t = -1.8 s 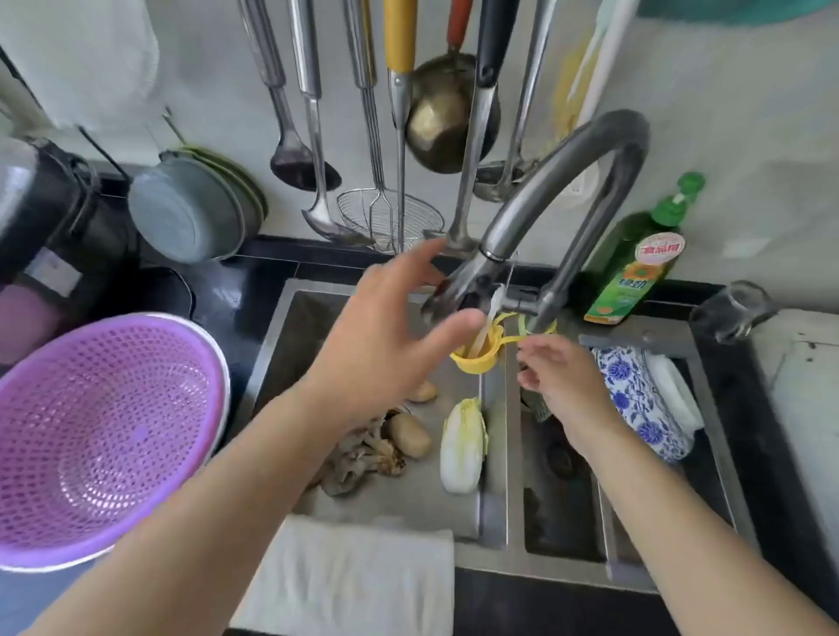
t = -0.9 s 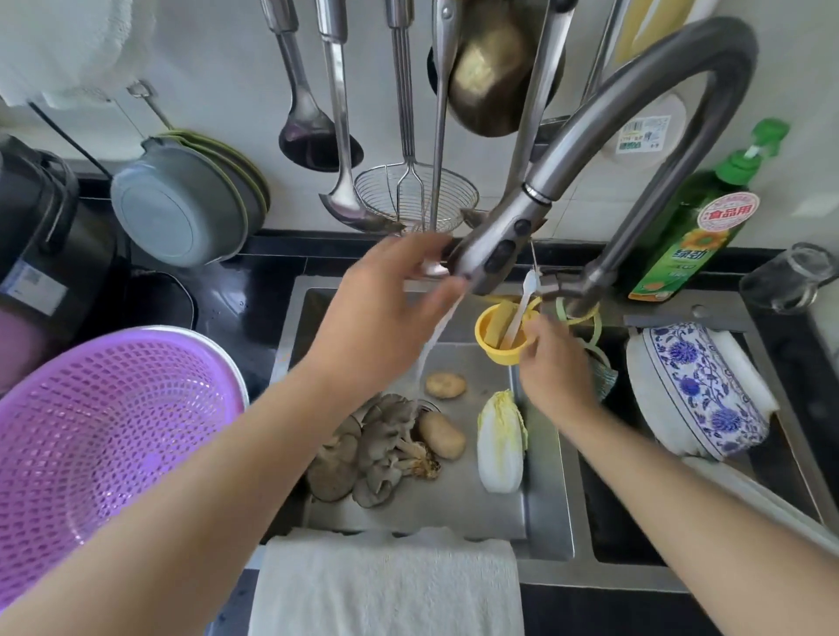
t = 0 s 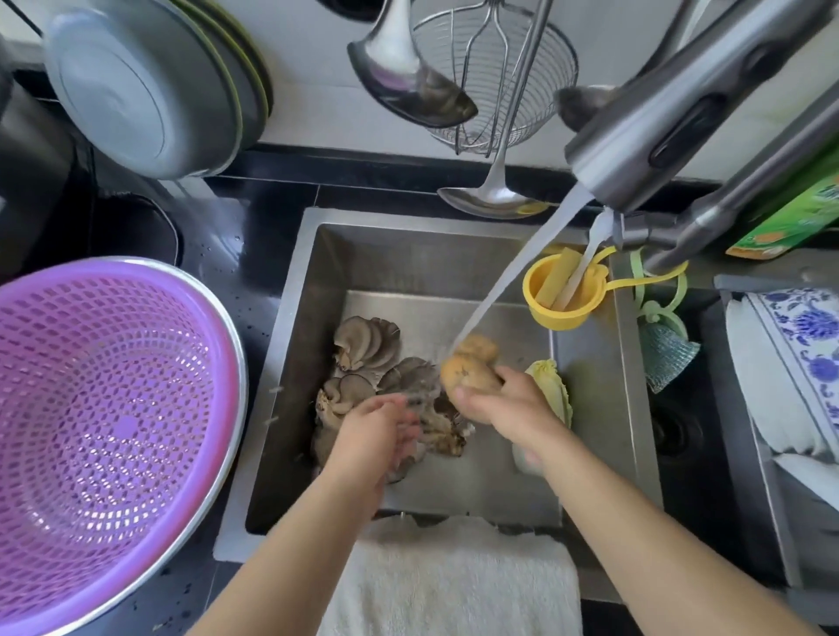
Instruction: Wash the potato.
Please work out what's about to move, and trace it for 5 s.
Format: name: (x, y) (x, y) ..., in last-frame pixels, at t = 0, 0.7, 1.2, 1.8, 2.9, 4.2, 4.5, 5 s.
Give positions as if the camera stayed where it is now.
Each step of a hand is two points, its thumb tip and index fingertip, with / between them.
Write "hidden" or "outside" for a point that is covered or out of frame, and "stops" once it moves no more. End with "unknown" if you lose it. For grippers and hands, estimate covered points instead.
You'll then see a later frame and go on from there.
larger potato: (469, 378) (449, 358) (476, 364) (476, 355) (443, 357) (443, 353) (459, 354) (453, 358)
steel pull-out faucet spray head: (688, 105) (637, 145) (574, 258) (619, 212) (673, 118) stops
left hand: (400, 407)/(407, 404) (457, 334)/(454, 339) (453, 329)/(481, 344) (456, 319)/(487, 335) (424, 313)/(451, 323) (412, 313)/(427, 319) (458, 301)/(455, 325) (443, 325)/(440, 337)
right hand: (455, 392)/(472, 375) (743, 12)/outside (583, 222)/(584, 216) (604, 219)/(600, 195) (443, 331)/(438, 317) (441, 332)/(445, 311) (452, 327)/(449, 336) (446, 380)/(464, 312)

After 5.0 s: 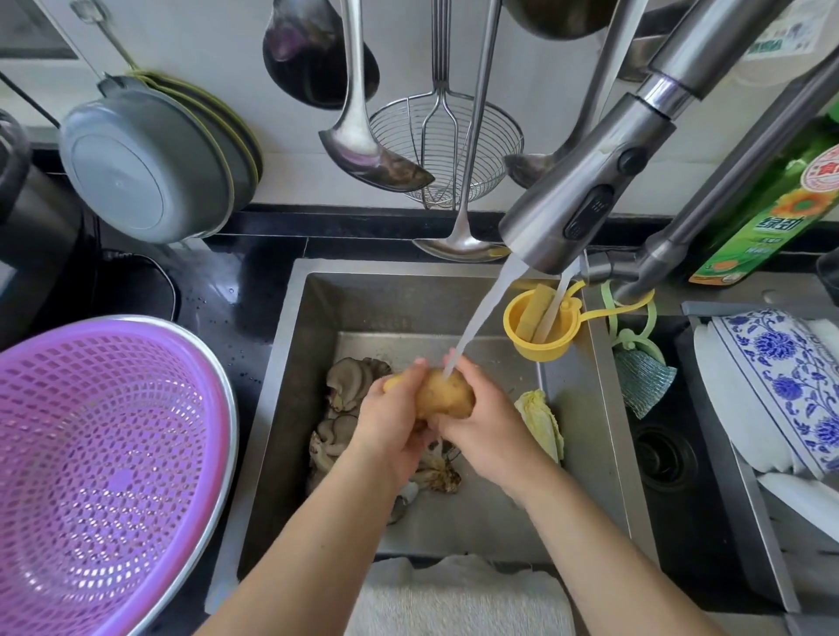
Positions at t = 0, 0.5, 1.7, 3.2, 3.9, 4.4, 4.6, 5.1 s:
larger potato: (434, 395) (430, 406) (442, 414) (425, 400) (423, 408) (452, 402) (434, 405) (438, 402)
left hand: (425, 363)/(425, 374) (410, 387)/(417, 377) (405, 382)/(430, 385) (391, 358)/(418, 364) (413, 360)/(424, 358) (419, 371)/(447, 382) (401, 364)/(433, 378) (417, 380)/(436, 379)
right hand: (429, 417)/(445, 350) (458, 366)/(443, 378) (454, 376)/(446, 386) (416, 401)/(438, 373) (447, 402)/(429, 404) (444, 410)/(462, 366) (441, 420)/(448, 369) (471, 355)/(439, 372)

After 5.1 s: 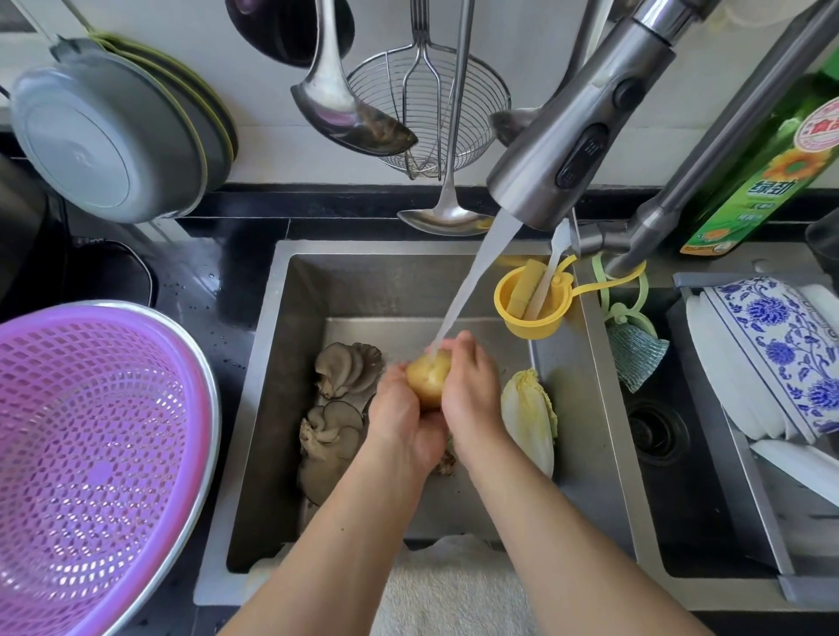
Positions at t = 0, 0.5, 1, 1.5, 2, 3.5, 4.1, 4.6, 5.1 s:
larger potato: (429, 378) (420, 383) (461, 408) (455, 425) stops
smaller potato: (457, 361) (457, 361) (457, 361) (452, 360) (436, 375) (400, 376) (398, 376) (406, 355) (404, 374)
left hand: (408, 360)/(427, 359) (398, 342)/(417, 346) (394, 410)/(401, 395) (374, 422)/(386, 413) (377, 409)/(390, 402) (418, 389)/(408, 359) (380, 347)/(389, 341) (410, 350)/(406, 332) (375, 350)/(420, 347)
right hand: (462, 333)/(429, 350) (405, 374)/(409, 369) (454, 416)/(476, 394) (456, 397)/(460, 362) (444, 365)/(441, 374) (438, 344)/(419, 359) (431, 378)/(407, 370) (405, 365)/(413, 340) (411, 386)/(431, 339)

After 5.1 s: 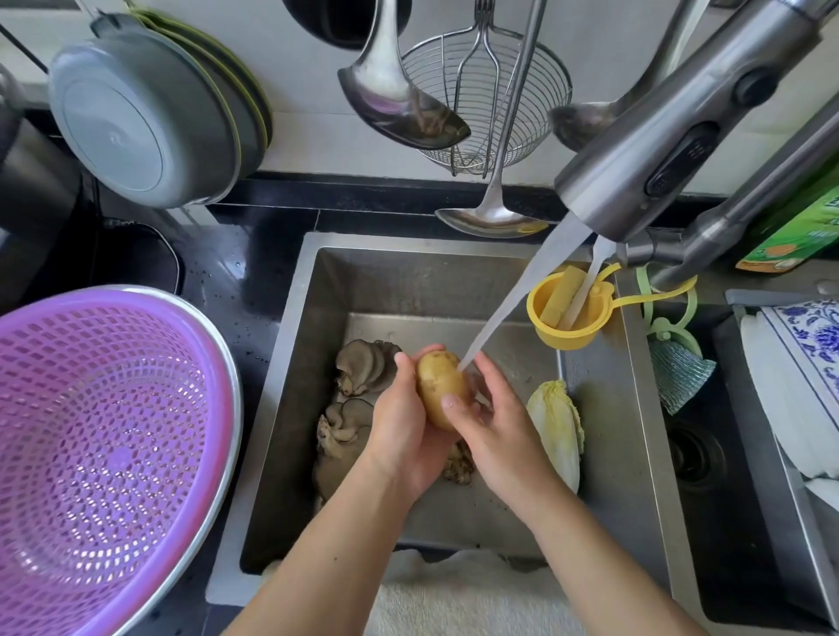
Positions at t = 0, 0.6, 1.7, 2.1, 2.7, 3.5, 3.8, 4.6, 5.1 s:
smaller potato: (443, 388) (430, 385) (435, 372) (451, 365) (456, 366) (443, 380) (465, 391) (459, 369) (464, 379)
left hand: (402, 352)/(449, 352) (397, 359)/(439, 351) (406, 326)/(442, 345) (466, 361)/(469, 357) (437, 361)/(457, 337) (419, 356)/(442, 341) (455, 363)/(471, 344) (477, 356)/(459, 337) (467, 361)/(467, 346)
right hand: (439, 395)/(461, 346) (435, 358)/(425, 344) (452, 368)/(440, 361) (473, 361)/(469, 356) (444, 368)/(458, 342) (452, 364)/(443, 360) (480, 324)/(472, 355) (452, 389)/(464, 353) (455, 395)/(457, 368)

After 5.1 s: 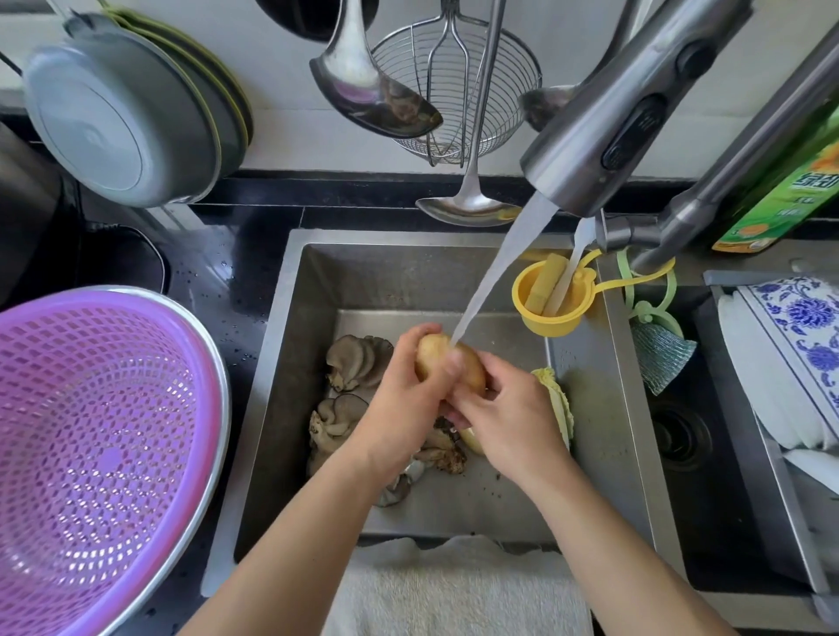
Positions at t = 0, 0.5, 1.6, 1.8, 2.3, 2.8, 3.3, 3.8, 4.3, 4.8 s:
smaller potato: (450, 366) (456, 374) (446, 356) (458, 352) (434, 366) (437, 358) (421, 374) (441, 367) (445, 370) (432, 359)
left hand: (452, 348)/(452, 334) (436, 333)/(455, 345) (415, 348)/(431, 332) (425, 354)/(437, 338) (427, 346)/(427, 325) (402, 335)/(431, 326) (401, 328)/(420, 340) (452, 335)/(462, 329) (427, 328)/(441, 333) (386, 323)/(436, 334)
right hand: (441, 382)/(443, 356) (438, 383)/(445, 361) (490, 319)/(458, 343) (443, 333)/(454, 339) (466, 347)/(447, 337) (439, 376)/(445, 333) (478, 365)/(462, 352) (455, 355)/(435, 345) (435, 381)/(450, 335) (430, 367)/(443, 338)

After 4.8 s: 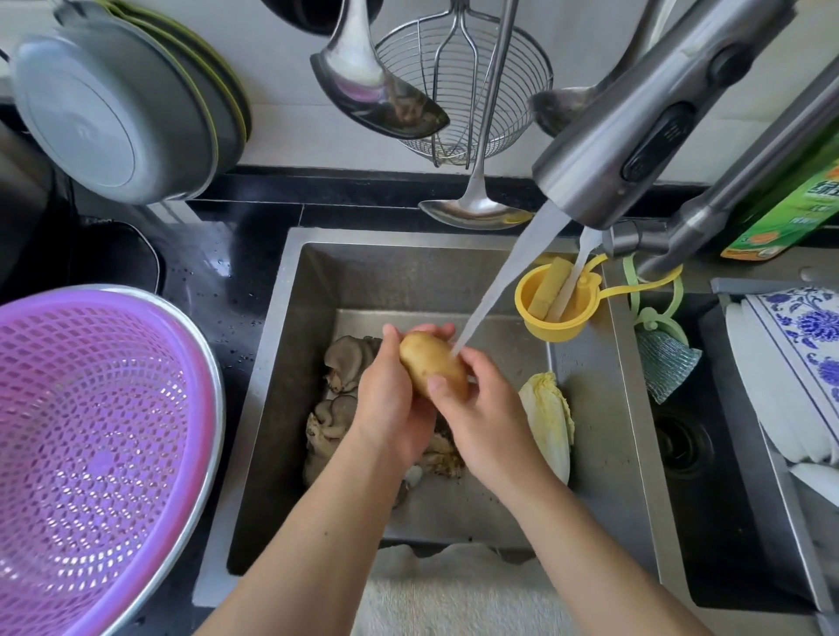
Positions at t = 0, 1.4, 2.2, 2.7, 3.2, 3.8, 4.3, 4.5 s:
smaller potato: (433, 366) (442, 357) (448, 373) (434, 373) (432, 376) (416, 384) (444, 387) (441, 393)
left hand: (385, 327)/(437, 339) (427, 341)/(460, 353) (424, 314)/(457, 343) (407, 330)/(446, 351) (405, 330)/(433, 338) (391, 345)/(420, 359) (448, 355)/(453, 351) (420, 345)/(453, 358)
right hand: (431, 374)/(444, 344) (444, 351)/(436, 331) (453, 339)/(437, 342) (423, 358)/(423, 341) (434, 352)/(417, 354) (454, 373)/(428, 364) (476, 380)/(461, 365) (439, 391)/(452, 361)

